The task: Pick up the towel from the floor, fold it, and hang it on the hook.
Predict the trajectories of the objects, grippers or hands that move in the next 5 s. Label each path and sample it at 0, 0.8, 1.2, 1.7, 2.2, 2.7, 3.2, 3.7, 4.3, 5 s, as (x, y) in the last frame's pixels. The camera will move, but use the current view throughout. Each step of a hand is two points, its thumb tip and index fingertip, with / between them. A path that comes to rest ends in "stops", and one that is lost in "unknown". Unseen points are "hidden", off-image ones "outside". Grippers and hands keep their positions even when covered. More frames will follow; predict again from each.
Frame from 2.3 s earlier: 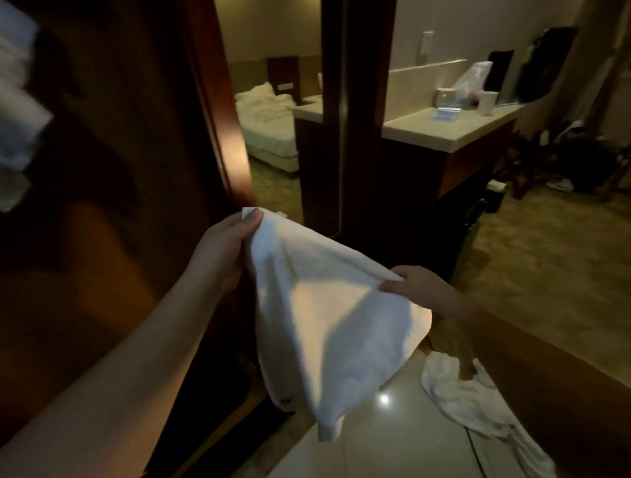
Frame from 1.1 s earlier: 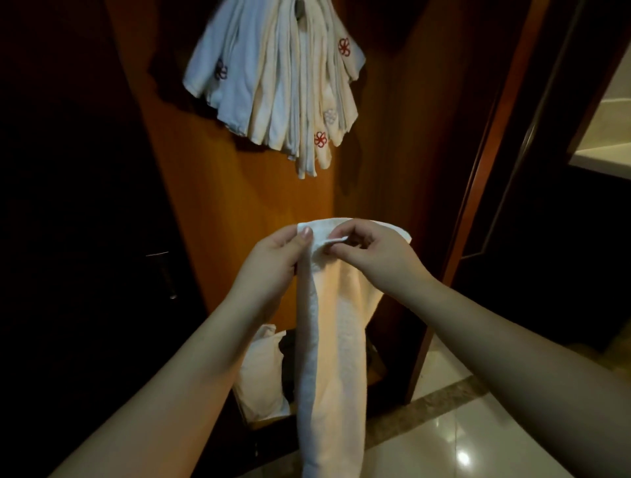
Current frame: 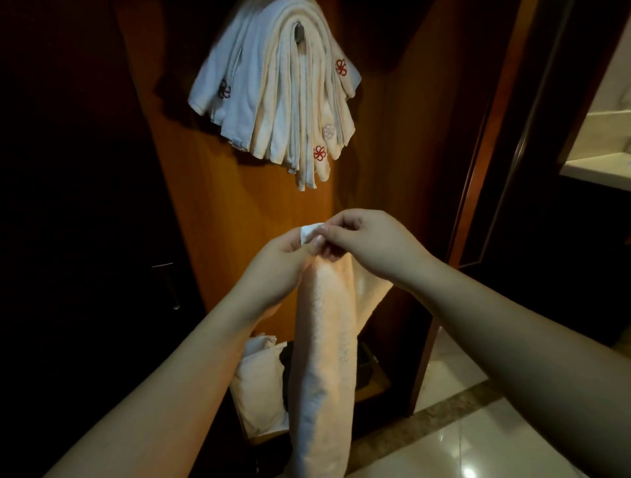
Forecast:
white hand towel with red flower: (327, 350) (317, 348) (332, 337) (337, 375) (336, 377) (328, 389) (330, 412) (347, 371) (339, 339) (323, 352)
left hand: (325, 235)/(337, 231) (270, 240)/(281, 243) (270, 246)/(280, 251) (286, 271)/(298, 273) (275, 292)/(290, 293) (287, 329)/(307, 335) (331, 353)/(344, 348) (301, 315)/(348, 329) (341, 252)/(336, 231) (324, 242)/(324, 238)
right hand: (316, 223)/(315, 233) (371, 248)/(371, 244) (398, 229)/(387, 243) (384, 285)/(366, 287) (376, 274)/(358, 278) (353, 325)/(340, 340) (337, 340)/(318, 335) (346, 300)/(335, 304) (365, 216)/(336, 237) (361, 259)/(333, 270)

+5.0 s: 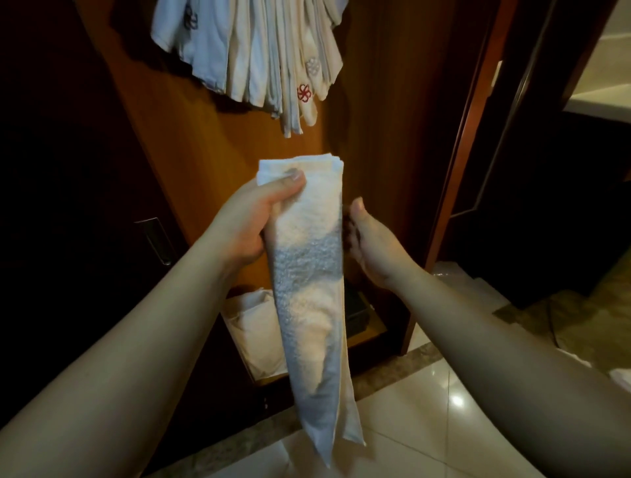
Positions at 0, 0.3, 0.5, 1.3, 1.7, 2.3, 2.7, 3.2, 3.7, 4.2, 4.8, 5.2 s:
white hand towel with red flower: (310, 291) (313, 273) (315, 261) (314, 241) (331, 230) (340, 239) (340, 259) (353, 286) (357, 216) (362, 211) (358, 204) (381, 188)
left hand: (305, 179)/(306, 177) (304, 146)/(306, 147) (309, 130)/(309, 132) (270, 63)/(285, 79) (274, 31)/(282, 48) (288, 55)/(283, 70) (288, 87)/(274, 102) (303, 166)/(304, 181) (364, 244)/(351, 230) (355, 227)/(351, 237) (343, 239)/(333, 232) (274, 252)/(279, 254)
right hand: (346, 196)/(318, 211) (330, 258)/(346, 247) (328, 250)/(329, 253) (346, 210)/(323, 213) (376, 205)/(351, 203) (367, 289)/(335, 276) (359, 289)/(335, 278) (365, 206)/(344, 217) (374, 175)/(355, 183) (376, 163)/(355, 186) (364, 174)/(355, 198) (406, 162)/(392, 179)

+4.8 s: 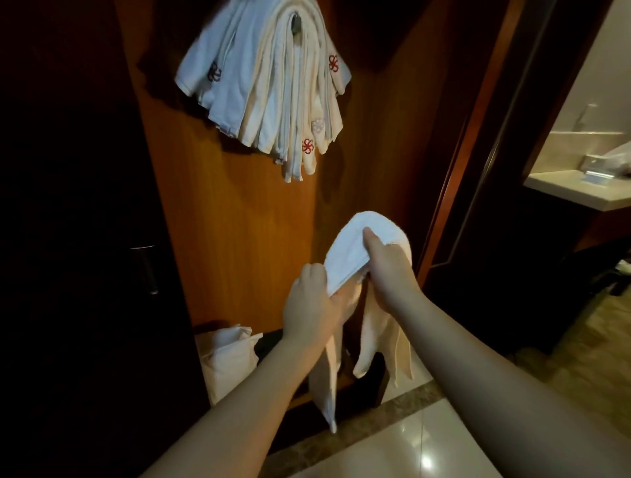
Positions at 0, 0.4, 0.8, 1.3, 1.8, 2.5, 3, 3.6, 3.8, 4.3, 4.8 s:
white hand towel with red flower: (357, 254) (378, 242) (372, 243) (361, 240) (356, 258) (341, 200) (309, 139) (309, 120) (311, 84) outside outside
left hand: (340, 285)/(331, 278) (269, 292)/(275, 294) (247, 284)/(248, 281) (218, 259)/(220, 246) (206, 292)/(209, 300) (284, 302)/(299, 315) (306, 200)/(302, 202) (251, 116)/(261, 118) (250, 65)/(252, 74) outside outside
right hand: (365, 228)/(354, 248) (402, 221)/(389, 235) (419, 217)/(415, 221) (422, 216)/(423, 213) (421, 224)/(413, 226) (355, 161)/(339, 175) (329, 105)/(311, 128) (374, 100)/(378, 116) (370, 66)/(364, 90) outside outside

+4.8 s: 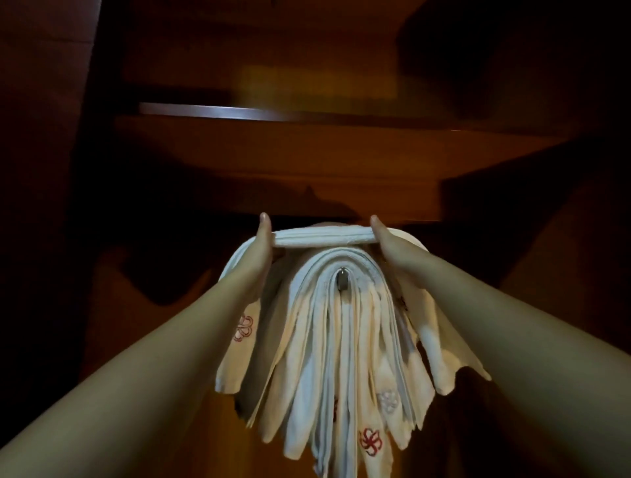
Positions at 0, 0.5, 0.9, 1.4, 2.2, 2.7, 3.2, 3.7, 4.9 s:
white hand towel with red flower: (323, 237) (337, 241) (336, 238) (227, 334) stops
left hand: (268, 214)/(293, 241) (290, 230)/(318, 253) (265, 307)/(269, 320) (258, 410)/(255, 409) unknown
right hand: (370, 212)/(359, 238) (387, 236)/(380, 251) (395, 313)/(390, 313) (433, 407)/(442, 401) unknown

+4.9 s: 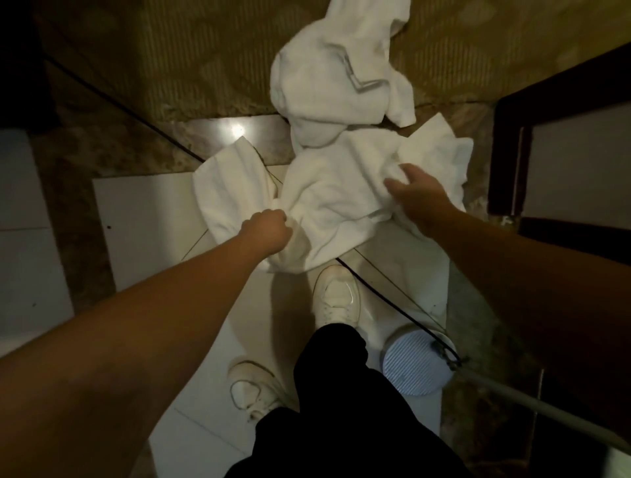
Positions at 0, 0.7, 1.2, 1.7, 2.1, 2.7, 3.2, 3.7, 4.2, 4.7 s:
white hand towel with red flower: (286, 212) outside hidden hidden hidden hidden hidden hidden hidden hidden
left hand: (287, 226)/(281, 219) outside unknown
right hand: (386, 180)/(394, 172) outside unknown

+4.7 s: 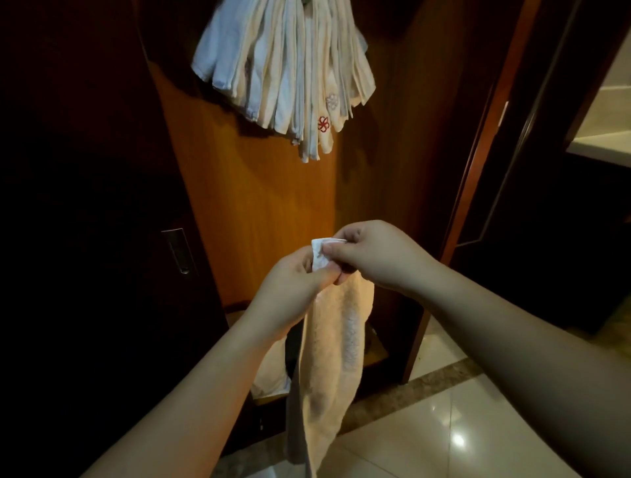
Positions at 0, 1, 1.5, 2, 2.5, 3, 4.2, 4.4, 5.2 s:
white hand towel with red flower: (333, 345) (320, 318) (348, 300) (339, 321) (351, 314) (340, 331) (331, 349) (333, 349) (356, 318)
left hand: (341, 262)/(345, 249) (256, 226)/(272, 226) (276, 209)/(293, 202) (288, 219)/(308, 217) (278, 224)/(297, 219) (277, 228)/(296, 224) (334, 289)/(341, 266) (323, 292)/(337, 269) (351, 251)/(353, 239)
right hand: (319, 241)/(321, 255) (401, 219)/(404, 215) (432, 181)/(438, 168) (430, 215)/(408, 227) (442, 201)/(426, 239) (412, 233)/(390, 238) (350, 266)/(313, 282) (330, 273)/(316, 277) (374, 209)/(349, 224)

